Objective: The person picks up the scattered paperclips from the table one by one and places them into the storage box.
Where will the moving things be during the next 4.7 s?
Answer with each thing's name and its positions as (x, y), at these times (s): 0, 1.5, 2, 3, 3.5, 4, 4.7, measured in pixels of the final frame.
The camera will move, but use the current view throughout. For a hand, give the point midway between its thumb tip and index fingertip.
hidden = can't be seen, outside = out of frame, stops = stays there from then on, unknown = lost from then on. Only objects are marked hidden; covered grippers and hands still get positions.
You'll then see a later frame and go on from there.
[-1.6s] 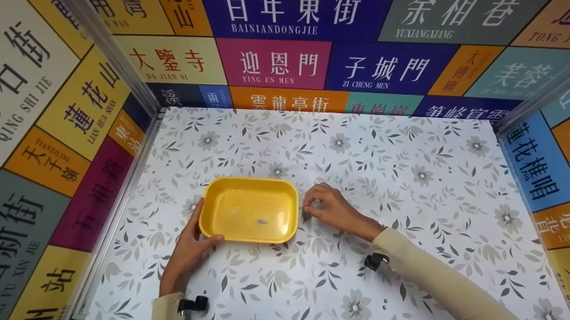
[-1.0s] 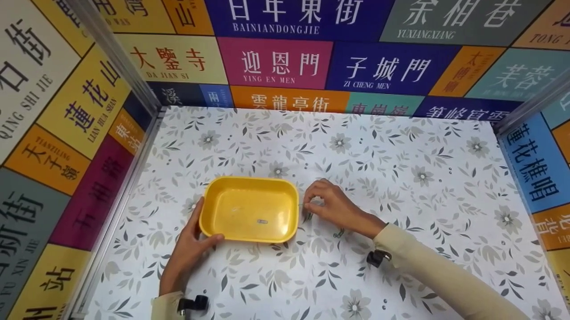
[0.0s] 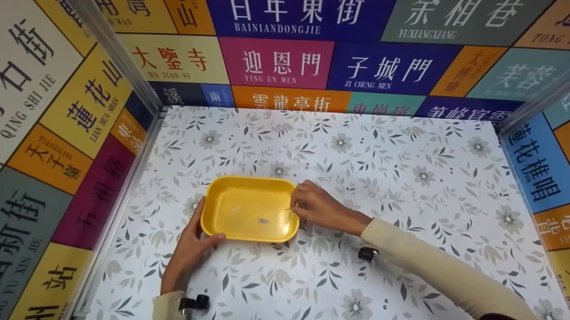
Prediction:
green paperclip: (287, 210) (266, 215) hidden hidden hidden hidden hidden
right hand: (298, 206) (276, 210) (271, 211) (256, 211) (247, 214) (238, 215) (239, 214)

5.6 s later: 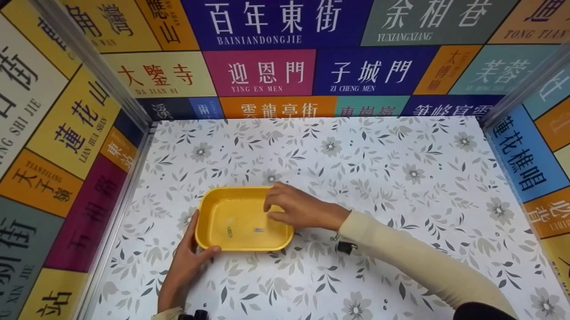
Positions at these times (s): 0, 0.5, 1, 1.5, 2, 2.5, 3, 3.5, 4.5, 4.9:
right hand: (272, 210) (297, 202) (319, 197) (330, 195) (325, 196) (318, 196) (316, 197) (318, 198) stops

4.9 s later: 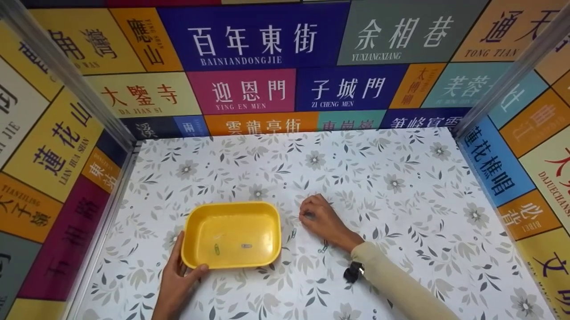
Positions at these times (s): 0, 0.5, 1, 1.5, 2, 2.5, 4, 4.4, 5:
pale paperclip: hidden hidden hidden (293, 218) (285, 219) (279, 222) (265, 225) (261, 226) (254, 229)
right hand: (306, 213) (306, 211) (305, 212) (302, 213) (297, 215) (290, 217) (276, 219) (271, 218) (264, 222)

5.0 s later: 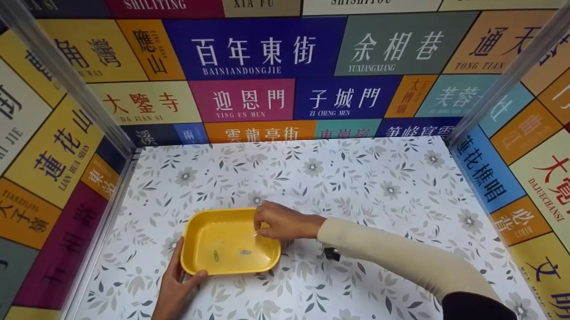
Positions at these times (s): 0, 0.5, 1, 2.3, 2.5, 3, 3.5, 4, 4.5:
pale paperclip: (254, 235) (251, 237) (245, 240) (219, 252) (217, 252) hidden hidden hidden hidden
right hand: (263, 228) (259, 231) (251, 233) (227, 244) (224, 245) (209, 250) (217, 246) (234, 236) (249, 229)

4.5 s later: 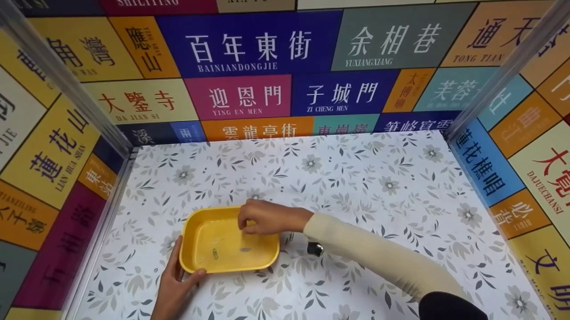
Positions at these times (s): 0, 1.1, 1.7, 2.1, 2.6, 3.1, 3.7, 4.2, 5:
right hand: (247, 227) (269, 223) (281, 222) (290, 225) (296, 229) stops

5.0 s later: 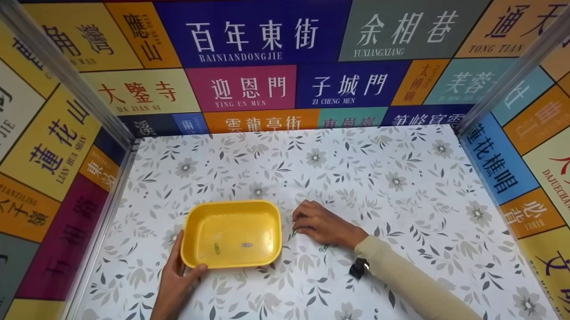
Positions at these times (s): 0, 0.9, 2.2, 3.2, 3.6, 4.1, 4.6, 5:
green paperclip: (293, 233) (292, 233) (293, 221) (286, 218) (279, 221) (272, 225) (268, 227) (264, 228)
right hand: (301, 226) (302, 226) (303, 217) (296, 213) (290, 217) (284, 220) (280, 221) (276, 222)

